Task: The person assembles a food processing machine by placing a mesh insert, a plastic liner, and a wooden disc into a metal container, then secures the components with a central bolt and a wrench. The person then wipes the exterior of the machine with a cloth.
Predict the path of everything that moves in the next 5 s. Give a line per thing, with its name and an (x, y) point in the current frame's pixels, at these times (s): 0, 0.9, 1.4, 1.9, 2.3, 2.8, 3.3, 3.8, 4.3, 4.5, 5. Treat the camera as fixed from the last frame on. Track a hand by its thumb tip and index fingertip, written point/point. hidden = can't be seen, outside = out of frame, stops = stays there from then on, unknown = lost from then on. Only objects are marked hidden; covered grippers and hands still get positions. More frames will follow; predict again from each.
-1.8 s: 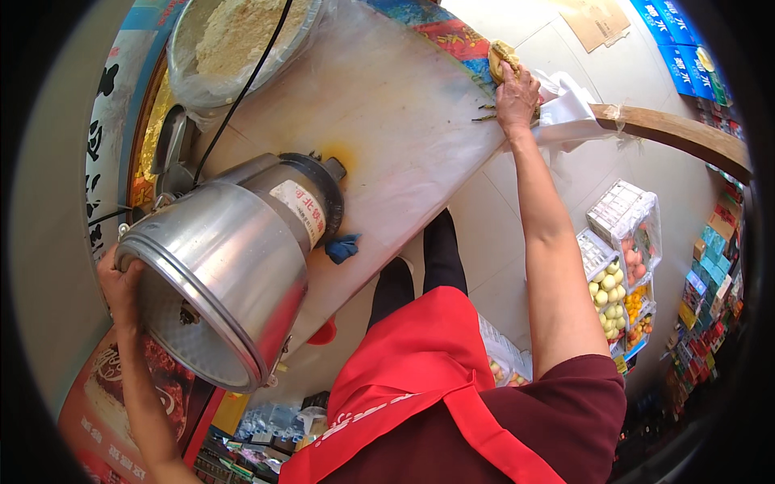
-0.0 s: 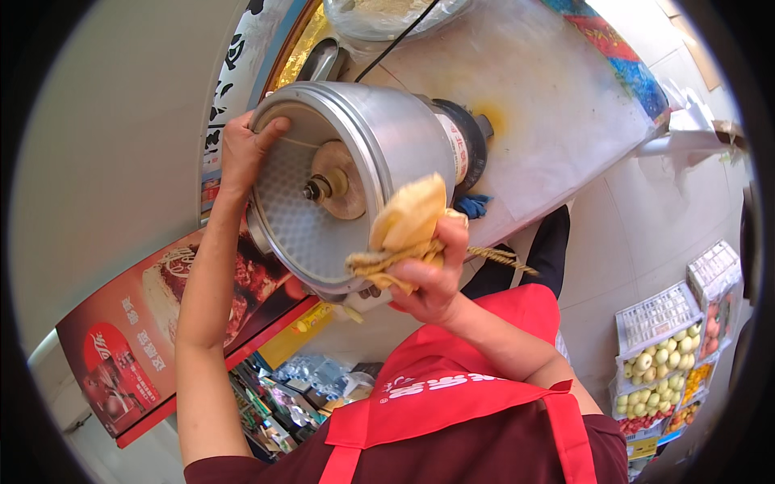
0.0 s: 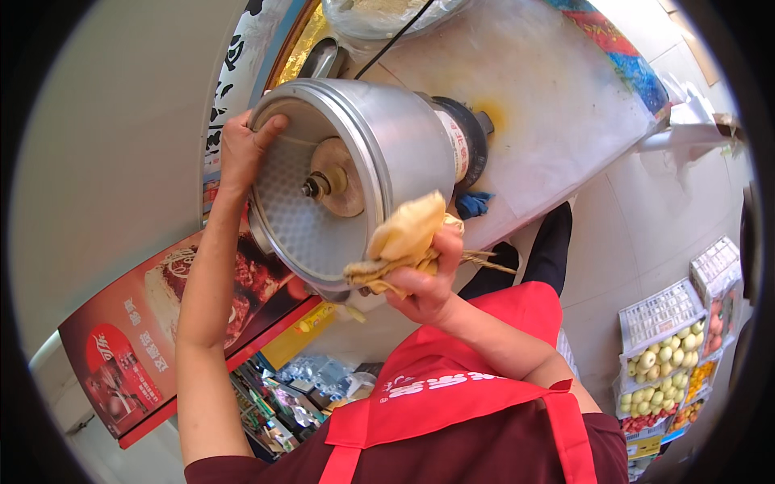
yellow cloth with drawstring: (402, 246) (447, 175) (321, 98) (313, 82) (348, 90) (408, 256) (478, 147) (461, 115) (437, 102) (403, 83) (389, 86)
left hand: (289, 117)/(279, 119) (289, 130)/(277, 129) (295, 144)/(271, 144) (295, 139)/(272, 138) (291, 121)/(282, 120) (284, 115)/(272, 119) (272, 121)/(262, 128) (273, 127)/(255, 136) stops
right hand: (378, 278)/(387, 268) (426, 219)/(425, 186) (340, 87)/(332, 96) (315, 73)/(290, 81) (374, 105)/(334, 94) (389, 275)/(378, 276) (472, 148)/(473, 134) (455, 101)/(452, 101) (433, 96)/(435, 101) (404, 74)/(393, 68) (402, 86)/(387, 78)

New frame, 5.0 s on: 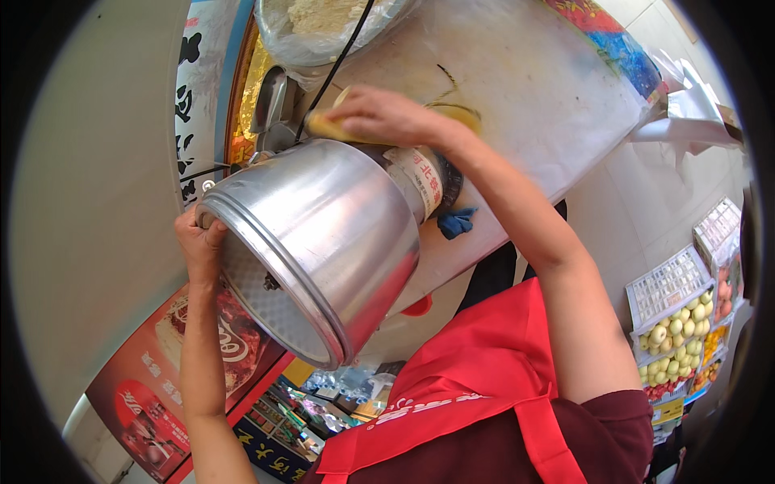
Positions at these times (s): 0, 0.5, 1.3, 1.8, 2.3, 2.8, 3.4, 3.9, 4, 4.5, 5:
yellow cloth with drawstring: (339, 126) (456, 167) (385, 291) (364, 280) (357, 250) (380, 224) (369, 239) (358, 244) (365, 240) (359, 249) (368, 227)
left hand: (227, 216)/(221, 214) (224, 206)/(218, 207) (191, 210)/(216, 183) (349, 274)/(356, 263) (336, 254)/(343, 243) (408, 242)/(362, 221) (370, 247)/(377, 241) (358, 237)/(365, 227) (345, 243)/(352, 232) (352, 252)/(365, 233) (348, 251)/(369, 238)
right hand: (353, 124)/(336, 116) (443, 181)/(451, 160) (386, 265)/(380, 259) (370, 266)/(355, 260) (365, 242)/(365, 227) (405, 236)/(368, 222) (364, 243)/(350, 237) (350, 247)/(350, 243) (363, 221)/(360, 215) (375, 272)/(363, 257) (378, 213)/(373, 200)

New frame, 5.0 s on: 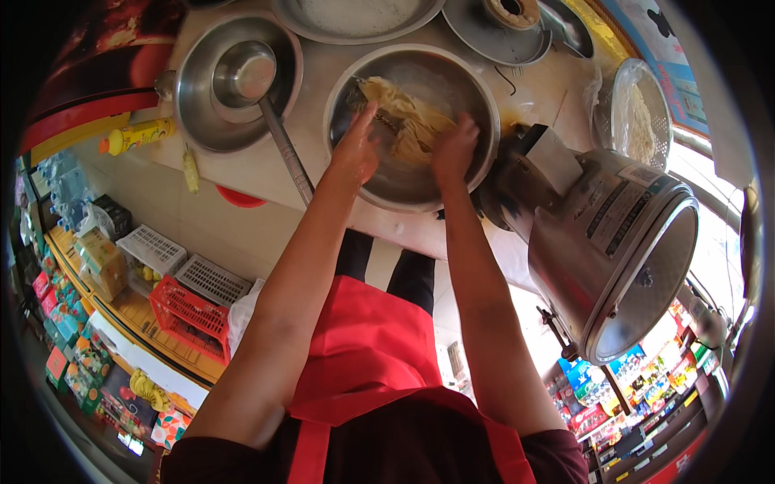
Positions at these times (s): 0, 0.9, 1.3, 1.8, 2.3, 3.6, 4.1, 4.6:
yellow cloth with drawstring: (408, 121) (411, 116) (411, 158) (401, 173) (379, 172) (390, 154) (428, 154) (573, 306)
left hand: (377, 110)/(370, 116) (380, 110)/(381, 116) (388, 136)/(396, 146) (370, 143)/(393, 148) (408, 149)/(405, 93) (419, 113)/(410, 103) (440, 154)/(427, 125) (584, 317)/(562, 254)
right hand: (432, 131)/(445, 121) (426, 134)/(438, 131) (444, 158)/(435, 152) (408, 170)/(391, 163) (374, 174)/(364, 182) (363, 174)/(371, 174) (402, 196)/(433, 161) (555, 324)/(552, 309)

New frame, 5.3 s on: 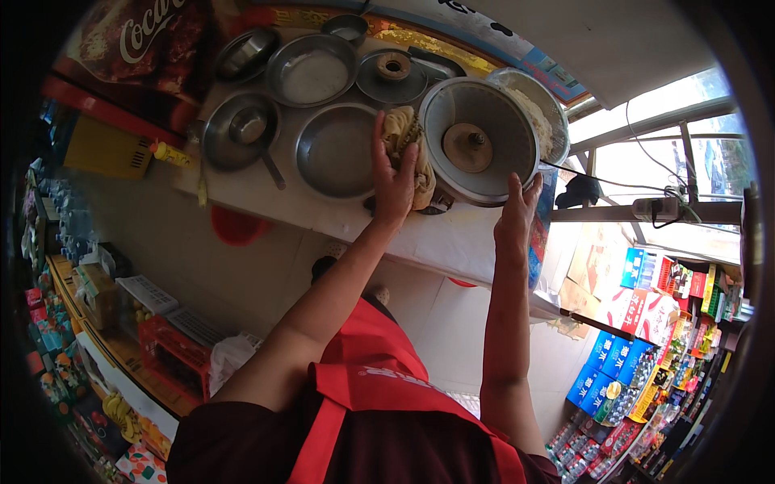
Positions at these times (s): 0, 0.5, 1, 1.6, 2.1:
steel food grinding machine: (475, 143) (469, 159) (469, 165) (472, 164) (470, 157)
yellow cloth with drawstring: (411, 151) (449, 101) (440, 106) (440, 98) (381, 116)
left hand: (405, 145)/(379, 120) (469, 90)/(476, 77) (455, 97)/(465, 96) (433, 115)/(443, 99) (376, 99)/(366, 86)
right hand: (513, 177)/(537, 172) (519, 200)/(543, 191) (524, 210)/(547, 200) (524, 207)/(546, 198) (509, 196)/(537, 189)

